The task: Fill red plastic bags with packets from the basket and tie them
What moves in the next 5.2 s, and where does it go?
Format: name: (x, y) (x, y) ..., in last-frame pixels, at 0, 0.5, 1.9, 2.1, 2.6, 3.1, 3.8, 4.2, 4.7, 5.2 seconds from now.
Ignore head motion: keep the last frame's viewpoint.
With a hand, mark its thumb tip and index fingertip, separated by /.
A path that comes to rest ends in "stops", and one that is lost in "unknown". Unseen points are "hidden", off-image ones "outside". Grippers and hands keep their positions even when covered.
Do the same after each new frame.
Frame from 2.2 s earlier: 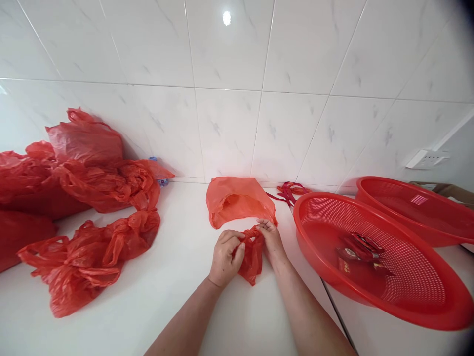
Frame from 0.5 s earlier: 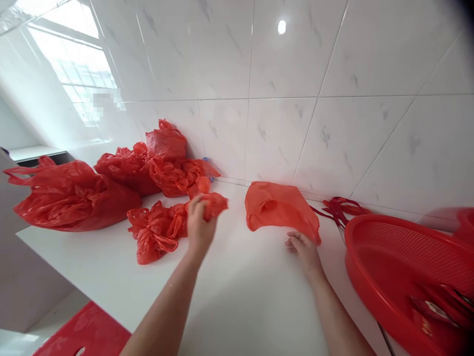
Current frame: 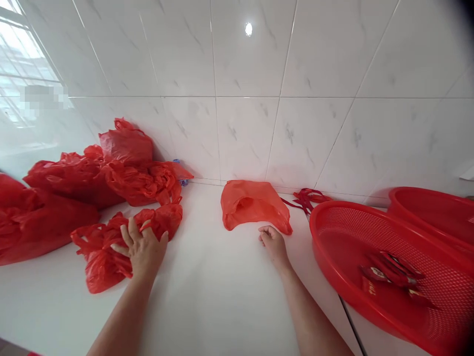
red plastic bag with handles: hidden hidden hidden (240, 209) (253, 246) (254, 257) (246, 225) (257, 247) (253, 241) (258, 274)
left hand: (165, 234)/(153, 226) (186, 240)/(182, 230) (241, 215)/(239, 202) (241, 214)/(237, 202) (239, 210)/(237, 201) (248, 257)/(237, 231) (223, 236)/(220, 231) (245, 270)/(260, 258) (219, 239)/(216, 233) (249, 271)/(260, 247)
right hand: (263, 234)/(259, 232) (259, 234)/(253, 233) (238, 208)/(236, 211) (243, 210)/(241, 212) (268, 254)/(265, 253) (270, 265)/(267, 259) (278, 249)/(277, 256) (258, 258)/(256, 256) (288, 247)/(283, 242) (280, 255)/(277, 250)

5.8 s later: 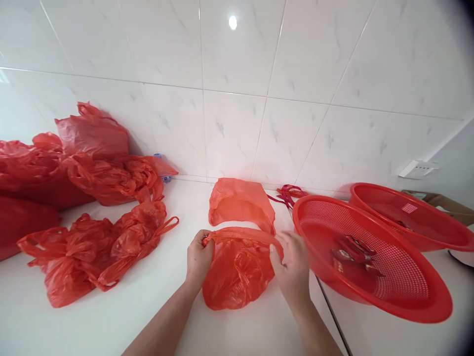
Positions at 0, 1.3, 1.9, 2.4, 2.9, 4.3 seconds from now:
red plastic bag with handles: (238, 267) (251, 261) (245, 262) (240, 262) (247, 263) (248, 261)

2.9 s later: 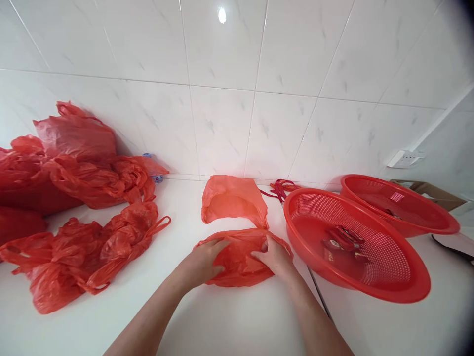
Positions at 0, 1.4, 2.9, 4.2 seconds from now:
handful of red snack packets: (345, 239) (345, 239) (358, 263) (339, 252)
left hand: (218, 266)/(231, 243) (214, 236)/(215, 232) (205, 229)/(209, 226) (206, 230)/(206, 231)
right hand: (254, 252)/(260, 242) (241, 261)/(238, 249) (355, 277)/(349, 242) (345, 263)/(331, 255)

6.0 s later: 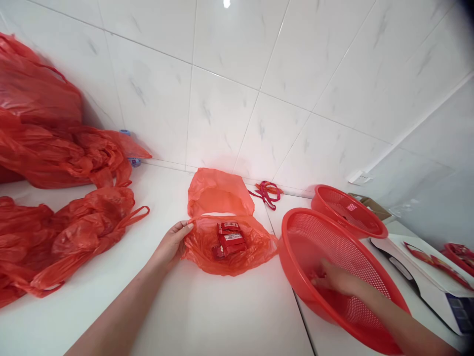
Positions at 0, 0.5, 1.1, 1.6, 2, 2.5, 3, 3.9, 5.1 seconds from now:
red plastic bag with handles: (228, 245) (228, 246) (220, 248) (229, 247) (234, 247) (241, 236) (254, 243) (229, 239) (220, 242)
large red perforated basket: (341, 277) (341, 277) (341, 277) (341, 277) (361, 281) (346, 256) stops
left hand: (196, 225)/(194, 227) (195, 226)/(194, 226) (195, 226)/(195, 227) (194, 226)/(193, 227) (195, 246)/(180, 232) (207, 199)/(204, 197) (220, 170)/(212, 170) (222, 234)/(214, 216) (207, 221)/(214, 221)

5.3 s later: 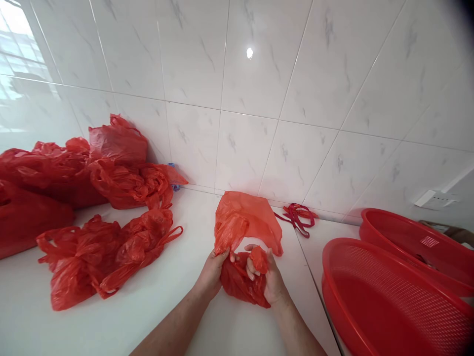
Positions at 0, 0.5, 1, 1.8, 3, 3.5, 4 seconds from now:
red plastic bag with handles: (243, 271) (245, 277) (248, 277) (249, 280) (248, 270) (251, 273) (229, 268)
left hand: (232, 248)/(232, 261) (248, 264)/(248, 251) (237, 253)/(246, 243) (242, 267)/(238, 268) (213, 248)/(212, 255) (233, 258)/(236, 245) (218, 265)/(228, 258)
right hand: (267, 247)/(249, 252) (245, 258)/(243, 263) (257, 255)/(248, 267) (251, 262)/(247, 253) (280, 255)/(275, 249) (288, 251)/(296, 248) (285, 252)/(291, 249)

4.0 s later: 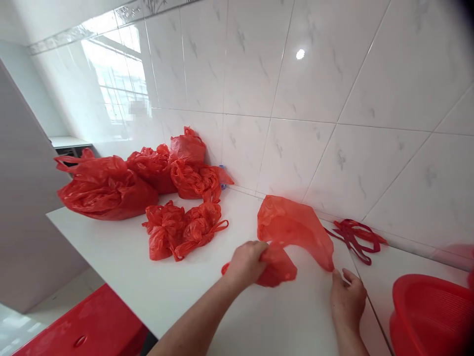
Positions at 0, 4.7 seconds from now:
flat orange-red plastic bag: (293, 224) (316, 327)
left hand: (261, 260)/(270, 256) (280, 301)/(289, 296)
right hand: (335, 269)/(343, 269) outside

